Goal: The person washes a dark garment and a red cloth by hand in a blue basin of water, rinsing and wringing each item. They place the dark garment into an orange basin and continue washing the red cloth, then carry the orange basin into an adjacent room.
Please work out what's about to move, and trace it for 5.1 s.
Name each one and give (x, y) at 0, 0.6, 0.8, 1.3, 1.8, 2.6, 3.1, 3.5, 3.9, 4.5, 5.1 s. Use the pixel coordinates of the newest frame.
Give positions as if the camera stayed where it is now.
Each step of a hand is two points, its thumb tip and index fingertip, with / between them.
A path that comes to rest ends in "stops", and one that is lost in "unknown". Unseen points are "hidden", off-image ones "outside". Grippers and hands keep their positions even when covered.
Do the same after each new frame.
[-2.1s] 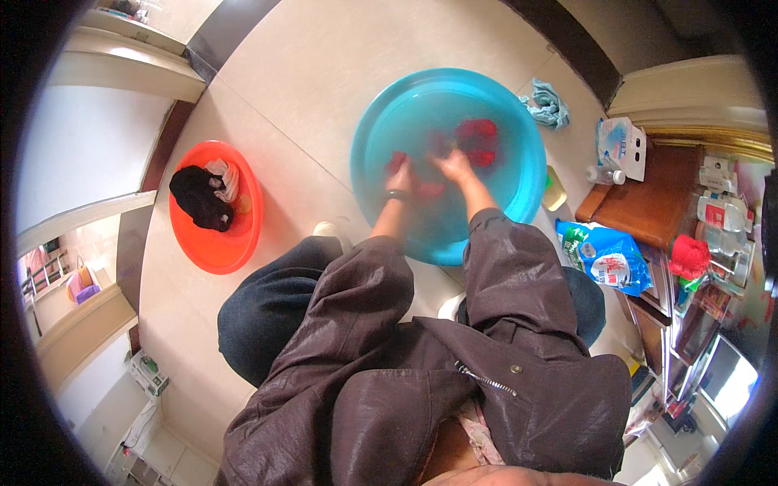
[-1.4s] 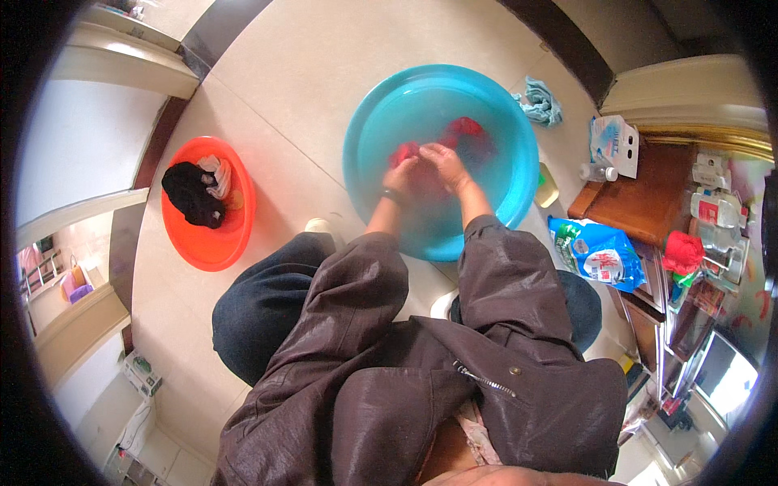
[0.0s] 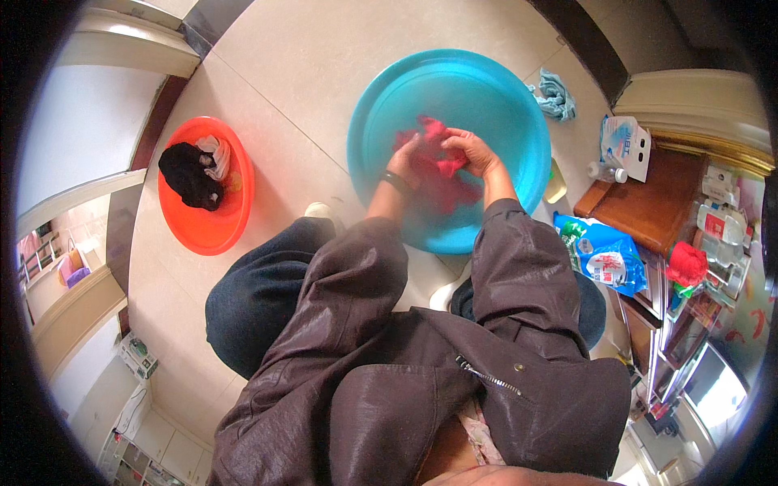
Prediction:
red cloth: (438, 162) (437, 153) (440, 151) (445, 147) (449, 143) (448, 151) (446, 143) (449, 138) (438, 140) (470, 139) (455, 151)
left hand: (416, 135)/(431, 134) (415, 140)/(419, 131) (418, 141)/(424, 126) (417, 140)/(422, 142) (443, 143)/(452, 139) (426, 137)/(432, 139) (426, 134)/(434, 136) (431, 137)/(429, 140) (408, 139)/(403, 134) (493, 165)/(489, 158) (433, 136)/(425, 136)
right hand: (443, 142)/(435, 134) (474, 144)/(464, 136) (480, 142)/(471, 131) (487, 124)/(480, 123) (469, 122)/(460, 122) (474, 129)/(476, 147) (464, 142)/(437, 142) (464, 134)/(451, 134) (461, 125)/(447, 126) (461, 127)/(444, 126) (471, 144)/(474, 143)

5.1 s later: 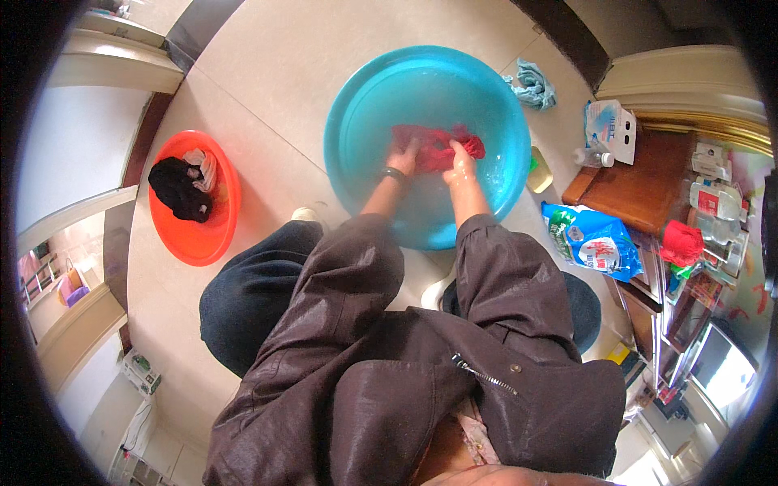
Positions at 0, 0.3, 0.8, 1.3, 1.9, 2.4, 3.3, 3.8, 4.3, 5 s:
red cloth: (436, 147) (439, 154) (459, 144) (432, 148) (461, 152) (424, 147) (460, 145) (420, 157) (442, 146) (427, 153)
left hand: (412, 134)/(405, 135) (415, 159)/(411, 147) (476, 155)/(466, 151) (391, 131)/(388, 131) (476, 166)/(468, 160) (397, 127)/(397, 133) (491, 178)/(482, 169) (393, 128)/(386, 124) (438, 137)/(439, 134) (411, 124)/(402, 124)
right hand: (452, 139)/(455, 139) (454, 144)/(449, 145) (446, 134)/(436, 133) (447, 137)/(441, 138) (446, 150)/(442, 148) (431, 139)/(431, 137) (453, 127)/(435, 132) (436, 138)/(427, 142) (465, 126)/(443, 123) (446, 132)/(429, 134)

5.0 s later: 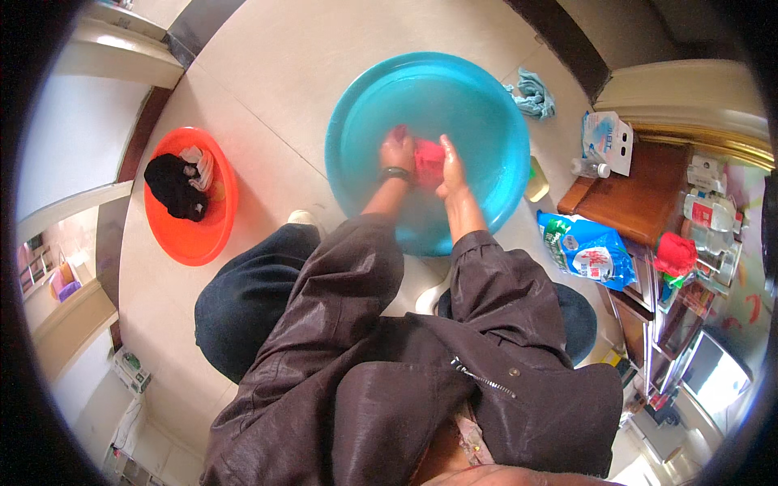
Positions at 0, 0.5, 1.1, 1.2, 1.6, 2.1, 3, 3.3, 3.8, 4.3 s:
red cloth: (425, 159) (429, 170) (458, 150) (448, 146) (428, 157) (449, 150) (430, 168) (437, 159) (431, 153) (430, 158)
left hand: (411, 129)/(402, 129) (424, 161)/(411, 147) (482, 164)/(473, 154) (455, 141)/(446, 134) (401, 134)/(393, 132) (458, 147)/(452, 143) (425, 155)/(406, 143) (449, 155)/(440, 150) (427, 130)/(412, 125) (407, 143)/(397, 137)
right hand: (446, 139)/(428, 140) (458, 154)/(453, 157) (458, 146)/(440, 141) (450, 144)/(431, 140) (461, 145)/(455, 146) (459, 132)/(438, 133) (447, 149)/(445, 156) (459, 145)/(439, 145) (445, 137)/(429, 141) (462, 150)/(457, 151)

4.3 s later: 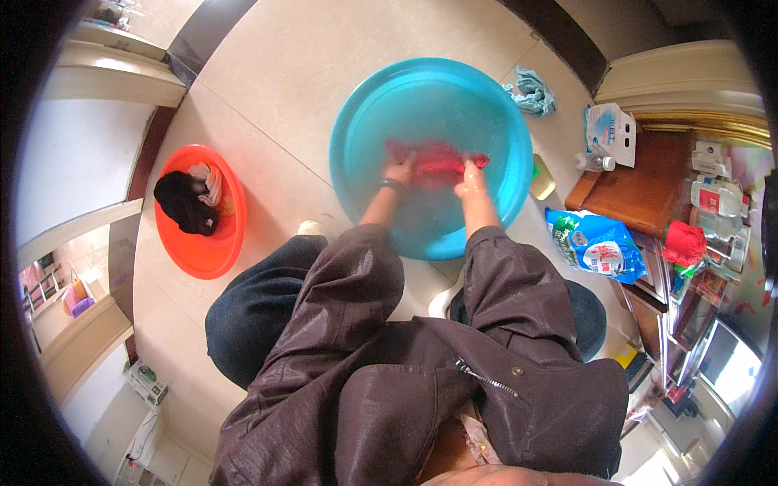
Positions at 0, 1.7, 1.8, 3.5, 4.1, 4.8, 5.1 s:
red cloth: (435, 163) (453, 156) (454, 156) (465, 152) (432, 149) (438, 154) (453, 145)
left hand: (411, 149)/(401, 144) (438, 145)/(430, 143) (440, 145)/(431, 137) (488, 167)/(481, 159) (422, 141)/(398, 134) (447, 162)/(450, 148) (469, 157)/(462, 138)
right hand: (466, 152)/(461, 153) (478, 143)/(457, 146) (480, 143)/(457, 145) (474, 138)/(460, 140) (459, 150)/(459, 150) (459, 139)/(437, 140) (463, 127)/(437, 126)

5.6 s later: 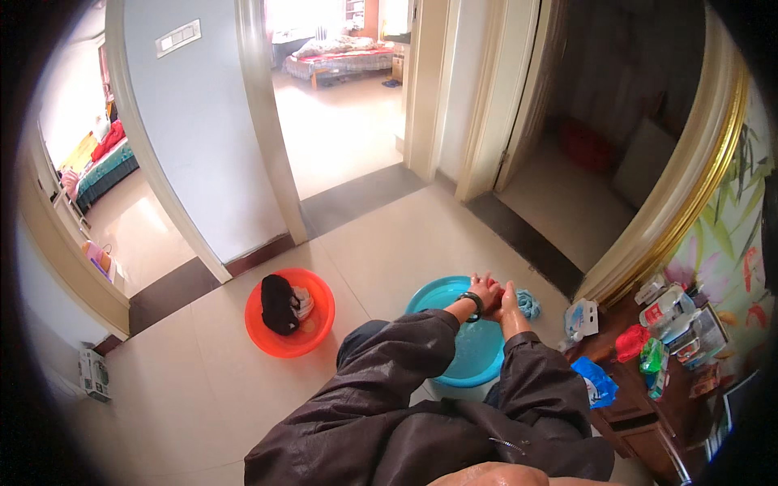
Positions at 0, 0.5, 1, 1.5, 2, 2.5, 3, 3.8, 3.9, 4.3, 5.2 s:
red cloth: (496, 295) (505, 304) (505, 298) (500, 297) (493, 296) (482, 292) (500, 297) (508, 298) (508, 298) (511, 293) (489, 294)
left hand: (500, 297)/(495, 284) (514, 308)/(511, 289) (511, 308)/(514, 291) (502, 303)/(509, 285) (502, 293)/(504, 288) (484, 276)/(490, 282) (504, 290)/(504, 284) (519, 309)/(524, 291) (515, 304)/(519, 290) (514, 302)/(521, 289) (490, 269)/(492, 287)
right hand: (505, 280)/(484, 281) (500, 290)/(483, 290) (522, 284)/(500, 279) (515, 281)/(498, 280) (483, 285)/(480, 288) (483, 292)/(471, 296) (513, 281)/(500, 279) (516, 273)/(496, 271) (513, 275)/(492, 272) (525, 278)/(510, 271) (472, 288)/(478, 281)

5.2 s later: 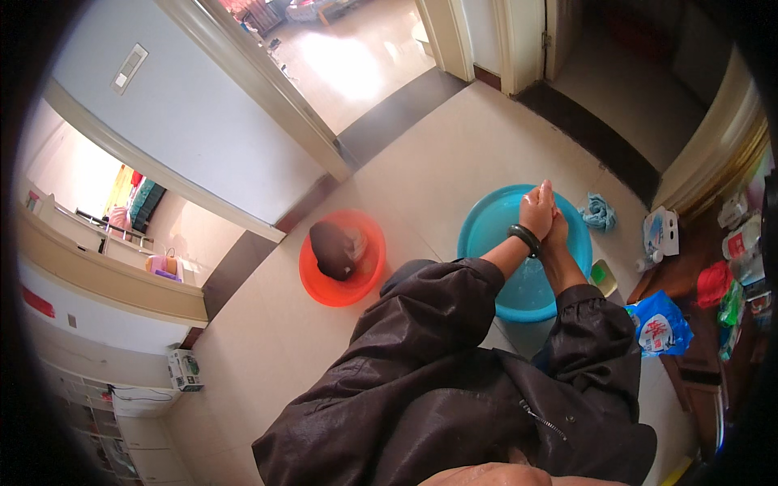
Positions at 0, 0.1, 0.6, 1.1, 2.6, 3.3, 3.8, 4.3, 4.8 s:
red cloth: (550, 211) (549, 211) (550, 218) (566, 213) (578, 214) (575, 227) (583, 223) (549, 225) (585, 217)
left hand: (547, 181)/(551, 204) (544, 180)/(550, 204) (553, 190)/(555, 191) (536, 188)/(545, 202) (513, 181)/(517, 181) (514, 174)/(521, 172) (545, 213)/(552, 229) (529, 187)/(542, 182) (534, 190)/(534, 183)
right hand: (530, 204)/(537, 194) (529, 207)/(535, 196) (566, 195)/(536, 194) (583, 195)/(563, 193) (595, 204)/(581, 195) (576, 208)/(562, 210) (601, 211)/(579, 193) (561, 224)/(546, 222) (599, 200)/(585, 194)

